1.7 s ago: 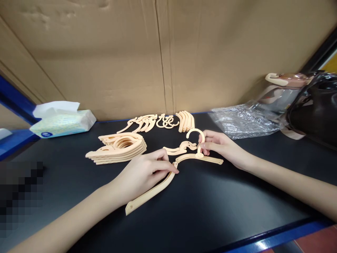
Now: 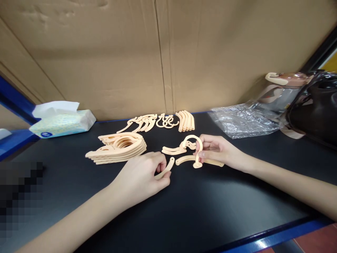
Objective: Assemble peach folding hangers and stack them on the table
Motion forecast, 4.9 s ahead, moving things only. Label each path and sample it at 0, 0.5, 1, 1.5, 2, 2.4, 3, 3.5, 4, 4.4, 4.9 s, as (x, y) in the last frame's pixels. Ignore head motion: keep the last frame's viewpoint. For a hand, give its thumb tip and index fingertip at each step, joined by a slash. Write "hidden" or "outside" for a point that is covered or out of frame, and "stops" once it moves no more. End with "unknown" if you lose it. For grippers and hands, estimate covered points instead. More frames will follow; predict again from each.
peach curved hanger arm: (156, 177) (158, 167) (164, 165) (168, 167) stops
peach curved hanger arm: (200, 159) (202, 167) (203, 171) stops
left hand: (167, 172)/(160, 173) (166, 165)/(163, 166) (174, 166)/(168, 166) (178, 169)/(171, 171) (178, 170)/(180, 162) (176, 171)/(182, 166) (179, 171)/(185, 162) (178, 169)/(186, 161) (178, 170)/(186, 162) (178, 170)/(186, 161) (173, 170)/(187, 163)
right hand: (197, 156)/(201, 154) (197, 156)/(199, 154) (196, 153)/(199, 152) (196, 150)/(197, 147) (196, 149)/(197, 145) (197, 149)/(195, 144) (196, 149)/(194, 145) (196, 147)/(195, 145) (196, 150)/(197, 148) (195, 148)/(198, 146) (196, 150)/(200, 146)

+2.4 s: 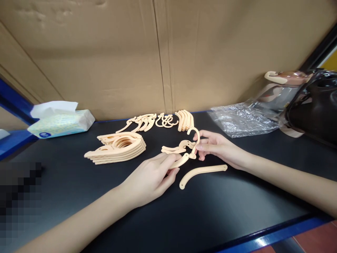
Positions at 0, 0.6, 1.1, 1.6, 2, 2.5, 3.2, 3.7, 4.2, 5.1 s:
left hand: (175, 170)/(182, 165) (178, 170)/(185, 161) (177, 168)/(185, 160) (178, 169)/(186, 161) (178, 169)/(186, 160) (173, 170)/(187, 162) (179, 170)/(186, 163) (179, 170)/(185, 161) (179, 169)/(185, 159) (181, 169)/(184, 164)
right hand: (197, 147)/(195, 143) (196, 148)/(193, 143) (196, 146)/(194, 144) (195, 148)/(196, 147) (195, 147)/(198, 145) (196, 149)/(199, 145) (196, 149)/(195, 146) (195, 148)/(195, 145) (195, 148)/(200, 143) (193, 155)/(197, 150)

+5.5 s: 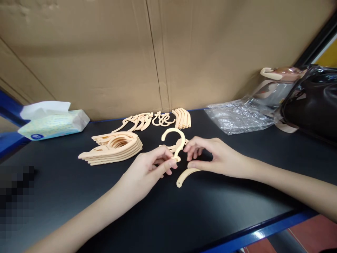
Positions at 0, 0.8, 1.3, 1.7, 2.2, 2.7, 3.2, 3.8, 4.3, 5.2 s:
peach hanger hook: (182, 138) (169, 140) (175, 145) (179, 147) (178, 149) (179, 150) (181, 151) (184, 149) (185, 151) (182, 151)
peach curved hanger arm: (156, 167) (151, 185) (152, 191) (153, 195) (151, 196) (153, 196) (155, 197) (159, 192) stops
peach curved hanger arm: (197, 168) (197, 160) (197, 169) (196, 171) (196, 169) (197, 172) (197, 178) (198, 178) (200, 178) (190, 153)
left hand: (177, 160)/(175, 166) (172, 157)/(177, 158) (176, 159)/(183, 161) (178, 166)/(185, 165) (179, 168)/(185, 167) (180, 172)/(185, 170) (184, 175)/(187, 172) (183, 171)/(185, 186) (182, 171)/(181, 189) (178, 168)/(174, 188)
right hand: (190, 169)/(187, 157) (195, 161)/(191, 164) (190, 174)/(195, 170) (190, 178)/(198, 170) (190, 175)/(200, 170) (189, 181)/(198, 172) (190, 185)/(197, 176) (190, 183)/(200, 177) (190, 183)/(203, 178) (193, 166)/(193, 160)

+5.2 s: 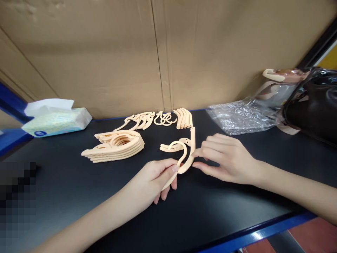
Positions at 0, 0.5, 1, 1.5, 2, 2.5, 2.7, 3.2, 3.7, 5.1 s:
peach hanger hook: (185, 149) (181, 149) (194, 137) (193, 148) (193, 152) (194, 155) (195, 155) (199, 147) (204, 139) (203, 135)
peach curved hanger arm: (163, 188) (165, 188) (186, 174) (195, 165) (195, 165) (198, 166) (199, 165) (199, 168) (203, 158) (204, 157)
peach curved hanger arm: (193, 152) (186, 151) (199, 135) (193, 143) (192, 148) (193, 150) (195, 152) (194, 151) (205, 136) (209, 131)
peach notched hanger end piece: (175, 150) (175, 150) (175, 150) (175, 150) (175, 150) (175, 150) (175, 150) (175, 149) (172, 158) (167, 171)
left hand: (181, 166)/(176, 186) (182, 169)/(177, 189) (180, 177)/(185, 174) (175, 169)/(180, 162) (176, 170)/(176, 168) (176, 170)/(177, 169) (176, 171)/(178, 169) (168, 158)/(172, 156) (172, 163)/(164, 166) (161, 169)/(164, 173)
right hand: (196, 164)/(195, 158) (193, 173)/(182, 160) (200, 149)/(200, 151) (211, 147)/(202, 153) (208, 148)/(201, 153) (204, 148)/(201, 154) (204, 149)/(202, 156) (197, 170)/(201, 168) (202, 159)/(204, 161) (198, 160)/(193, 159)

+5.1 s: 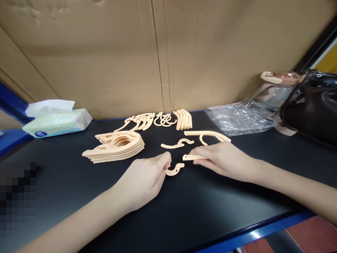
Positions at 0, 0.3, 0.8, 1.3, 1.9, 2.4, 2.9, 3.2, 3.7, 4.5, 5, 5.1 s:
peach hanger hook: (202, 136) (202, 138) (200, 139) (196, 142) (195, 145) (194, 146) (194, 147) (193, 148) stops
peach curved hanger arm: (203, 157) (203, 158) (202, 160) (200, 165) (199, 169) (198, 171) (198, 173) stops
peach curved hanger arm: (208, 133) (206, 134) (205, 133) (200, 138) (199, 140) (198, 139) (198, 141) (197, 142) (196, 143) stops
peach notched hanger end piece: (167, 171) (162, 167) (165, 171) (170, 169) (165, 175) (168, 177) (173, 180) (173, 181) (175, 182) hidden hidden hidden
left hand: (161, 169)/(164, 173) (175, 169)/(163, 166) (175, 169)/(164, 179) (173, 169)/(167, 177) (176, 174)/(166, 174) (185, 179)/(169, 178) (182, 182)/(171, 184) (182, 183)/(170, 184) stops
right hand: (197, 161)/(192, 159) (198, 162)/(191, 159) (197, 165)/(197, 163) (194, 171)/(191, 166) (194, 173)/(188, 170) (194, 175)/(186, 169) (195, 179)/(186, 170) (194, 181)/(185, 171) (194, 183)/(188, 176) (194, 180)/(189, 177) stops

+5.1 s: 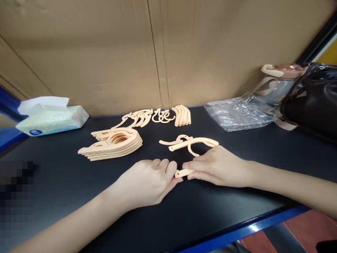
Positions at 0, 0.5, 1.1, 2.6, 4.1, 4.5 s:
peach hanger hook: (190, 146) (190, 146) (190, 147) (187, 144) (185, 137) (185, 140)
peach curved hanger arm: (194, 141) (194, 140) (194, 141) (188, 138) (191, 133) (190, 135)
peach notched hanger end piece: hidden (174, 175) hidden (153, 174) (177, 164) (191, 169)
left hand: (178, 177)/(166, 178) (177, 178)/(166, 179) (176, 177)/(167, 179) (181, 188)/(170, 181) (179, 190)/(183, 172) (175, 190)/(190, 179)
right hand: (191, 176)/(186, 171) (191, 176)/(185, 171) (191, 175)/(185, 174) (194, 149)/(190, 147) (195, 144)/(189, 139) (195, 146)/(188, 142)

